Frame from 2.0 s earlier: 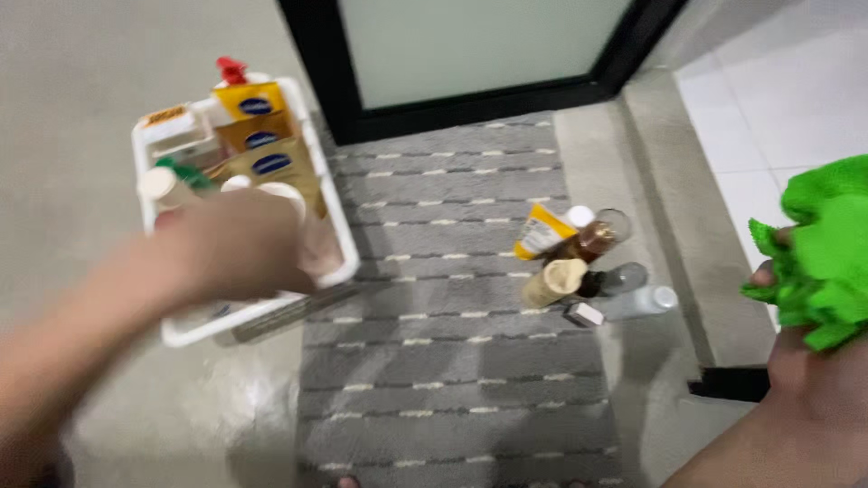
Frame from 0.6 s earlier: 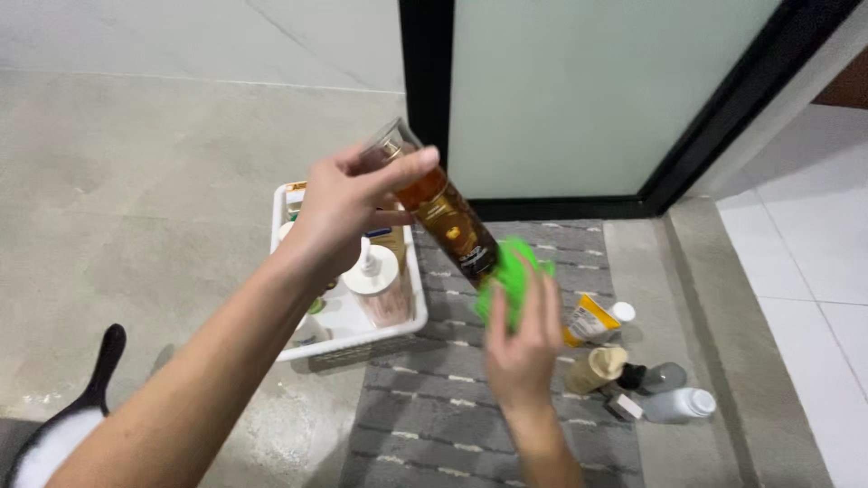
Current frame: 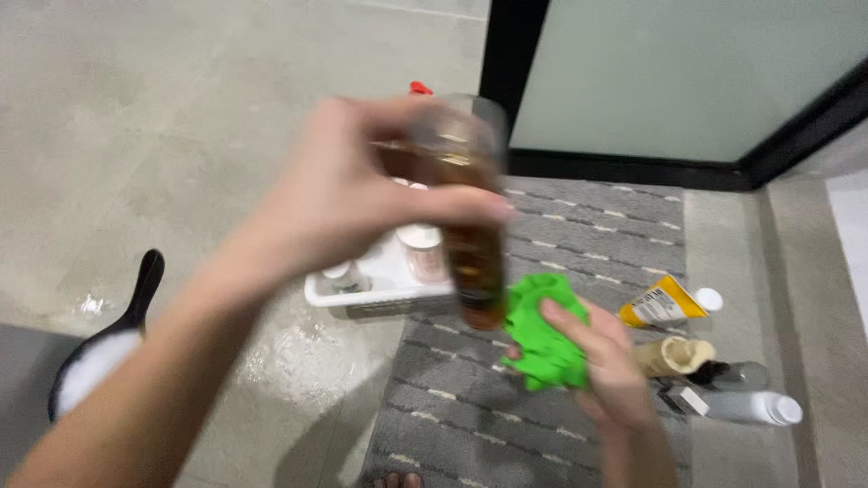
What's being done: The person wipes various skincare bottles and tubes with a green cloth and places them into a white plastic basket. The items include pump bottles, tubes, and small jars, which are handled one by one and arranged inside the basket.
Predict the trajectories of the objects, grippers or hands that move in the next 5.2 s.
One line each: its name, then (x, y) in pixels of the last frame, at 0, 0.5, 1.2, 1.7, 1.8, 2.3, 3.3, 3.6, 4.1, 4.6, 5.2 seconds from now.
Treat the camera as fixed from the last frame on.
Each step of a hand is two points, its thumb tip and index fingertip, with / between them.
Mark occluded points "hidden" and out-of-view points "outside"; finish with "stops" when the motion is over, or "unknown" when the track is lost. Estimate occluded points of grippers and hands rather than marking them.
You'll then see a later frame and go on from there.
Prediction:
green cloth: (547, 332) (608, 315) (532, 339) (566, 395) (595, 394) (591, 247) (594, 271) (598, 284) (566, 305) (753, 271) (780, 217)
amber spray bottle with clear cap: (468, 217) (366, 248) (362, 257) stops
yellow and white tube: (660, 304) (660, 304) (660, 304) (641, 307) (639, 301) (552, 147) (379, 180) (373, 185) (367, 184) stops
small white-capped bottle with yellow-green label: (703, 302) (703, 302) (703, 302) (703, 302) (703, 302) (703, 302) (703, 302) (703, 302) (703, 302) (703, 302) (679, 277)
left hand: (477, 219)/(467, 142) (379, 258)/(363, 224) (436, 211)/(427, 150) (630, 292)/(638, 287) (629, 276)/(632, 272) (516, 114)/(517, 126) (377, 163)/(379, 158) (362, 170)/(371, 165) (362, 173)/(365, 162) (597, 228)/(617, 188) (663, 294)/(671, 270)
right hand: (559, 303)/(531, 299) (622, 288)/(602, 282) (530, 323)/(527, 310) (554, 383)/(555, 371) (580, 377)/(574, 367) (618, 225)/(597, 211) (607, 241)/(582, 248) (606, 250)/(581, 264) (569, 280)/(549, 291) (733, 245)/(727, 262) (763, 210)/(760, 195)

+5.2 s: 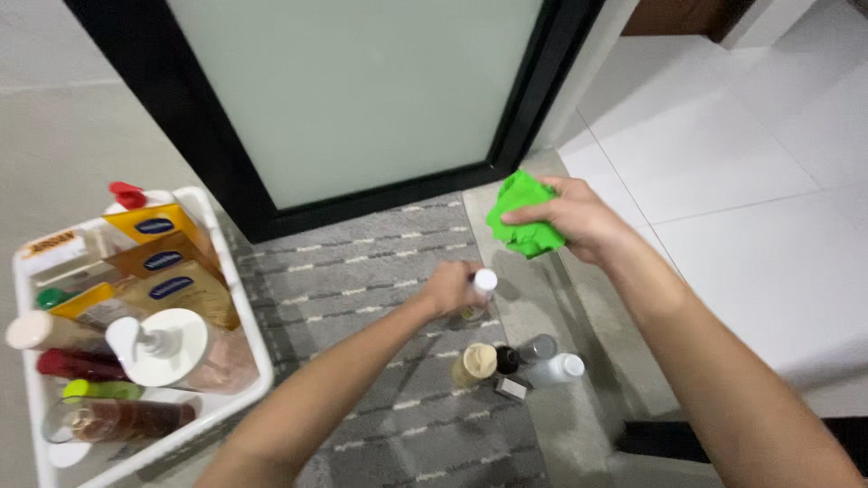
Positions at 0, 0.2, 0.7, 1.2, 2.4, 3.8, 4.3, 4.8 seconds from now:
green cloth: (525, 216) (486, 216) (456, 177) (419, 220) (425, 251) (412, 293) (385, 310) (422, 258)
small white-capped bottle with yellow-green label: (479, 293) (450, 257) (363, 225) (298, 207) (267, 234) (126, 439) (147, 434) (166, 430)
left hand: (486, 301)/(486, 275) (470, 266)/(456, 243) (403, 221)/(376, 185) (359, 190)/(331, 151) (305, 189)/(288, 149) (120, 436)/(150, 398) (201, 417)/(198, 405) (261, 410)/(268, 385)
right hand: (508, 216)/(507, 199) (466, 220)/(475, 194) (435, 180)/(444, 157) (410, 180)/(383, 192) (383, 199)/(370, 219) (373, 283)/(387, 277) (343, 300)/(360, 295) (390, 242)/(393, 246)

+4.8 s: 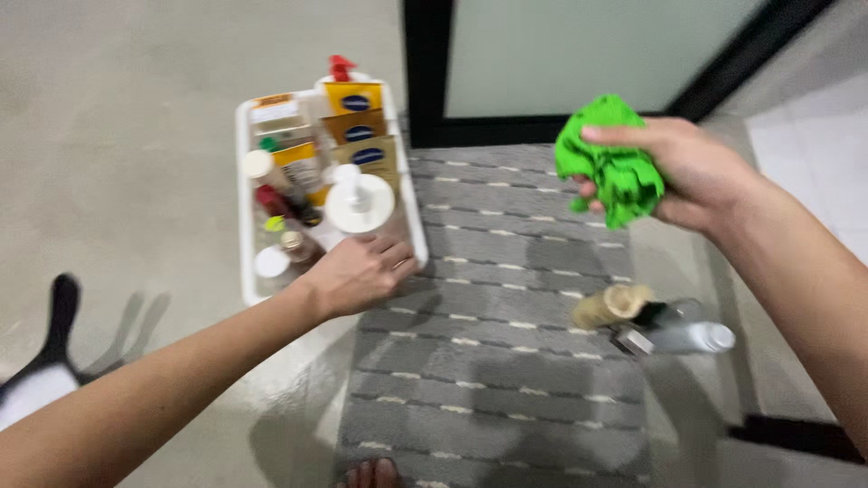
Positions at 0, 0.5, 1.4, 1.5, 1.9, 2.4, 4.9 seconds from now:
green cloth: (609, 160) (674, 142) (594, 146) (601, 161) (682, 140) (620, 162) hidden
beige pump bottle: (609, 306) (609, 306) (514, 25) (529, 31) (455, 132) (441, 144) (306, 170)
left hand: (398, 274)/(406, 256) (573, 341)/(594, 277) (514, 37)/(494, 3) (539, 79)/(512, 14) (466, 79)/(467, 98) (471, 166)/(453, 108) (313, 181)/(302, 152)
right hand: (588, 134)/(575, 146) (673, 105)/(646, 116) (597, 79)/(552, 107) (589, 100)/(551, 124) (661, 107)/(643, 111) (598, 130)/(579, 135) unknown

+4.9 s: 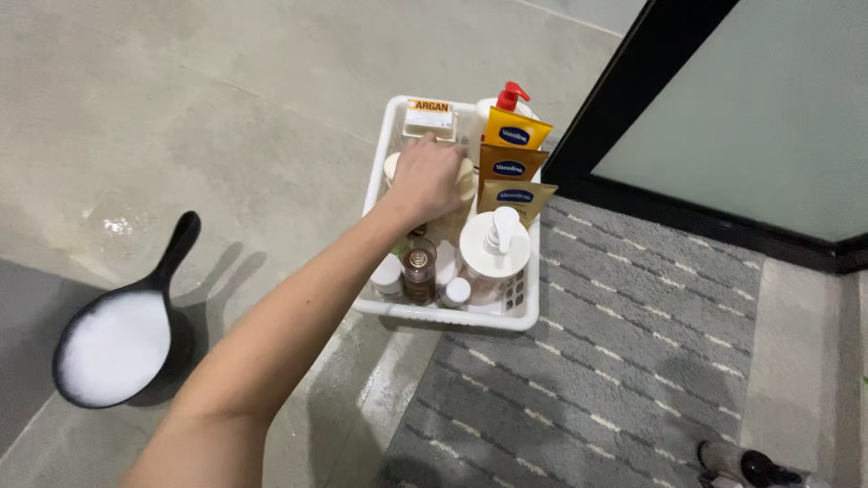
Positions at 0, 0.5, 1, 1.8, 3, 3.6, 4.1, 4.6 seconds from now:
beige pump bottle: (460, 183) (460, 210) (468, 200) stops
dark dropper bottle: (739, 464) (739, 464) (739, 464) (840, 316) outside outside outside outside
left hand: (460, 194)/(459, 163) (463, 190)/(459, 158) (669, 351)/(700, 316) (847, 301)/(817, 263) outside outside outside outside

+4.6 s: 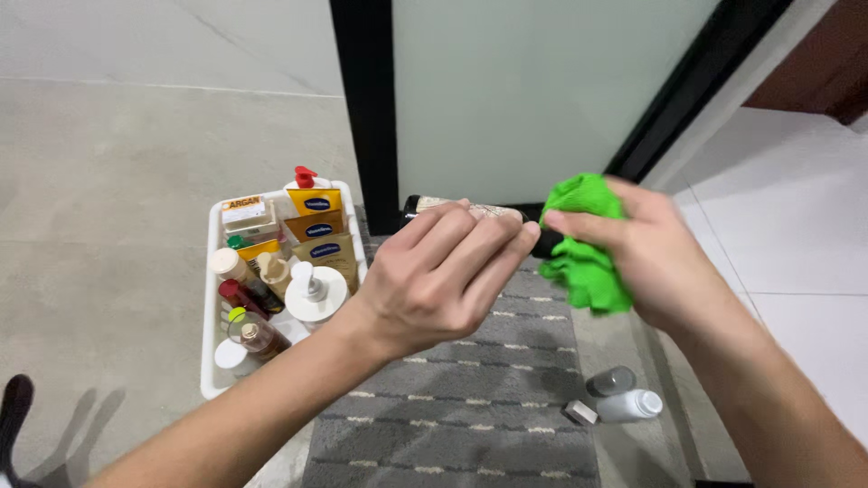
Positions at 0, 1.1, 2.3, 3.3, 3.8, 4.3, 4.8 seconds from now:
green cloth: (586, 241) (720, 186) (615, 229) (580, 240) (545, 294) (537, 311) (519, 317)
dark dropper bottle: (475, 218) (528, 248) (538, 307) (502, 259) (178, 209) (253, 296) (282, 316)
left hand: (505, 244)/(523, 221) (535, 272)/(526, 144) (549, 328)/(492, 232) (508, 248)/(441, 190) (199, 193)/(181, 169) (262, 307)/(260, 281) (275, 321)/(269, 316)
right hand: (555, 218)/(553, 218) (644, 204)/(693, 139) (622, 248)/(598, 192) (545, 267)/(538, 235) (541, 314)/(526, 282) (539, 335)/(513, 305) (519, 339)/(498, 311)

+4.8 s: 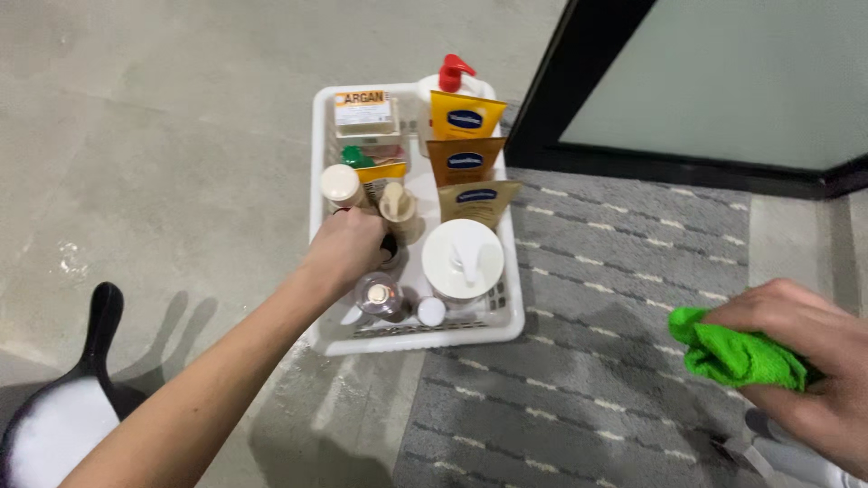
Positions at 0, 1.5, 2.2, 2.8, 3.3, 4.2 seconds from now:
green cloth: (735, 352) outside outside outside (828, 456) outside
white baby powder bottle: (787, 454) outside outside outside (864, 243) (850, 330)
left hand: (378, 253)/(371, 245) outside outside outside (850, 161)/outside outside/(858, 266)
right hand: (721, 379)/(701, 335) outside outside (859, 478)/(847, 429) outside/(809, 457) outside

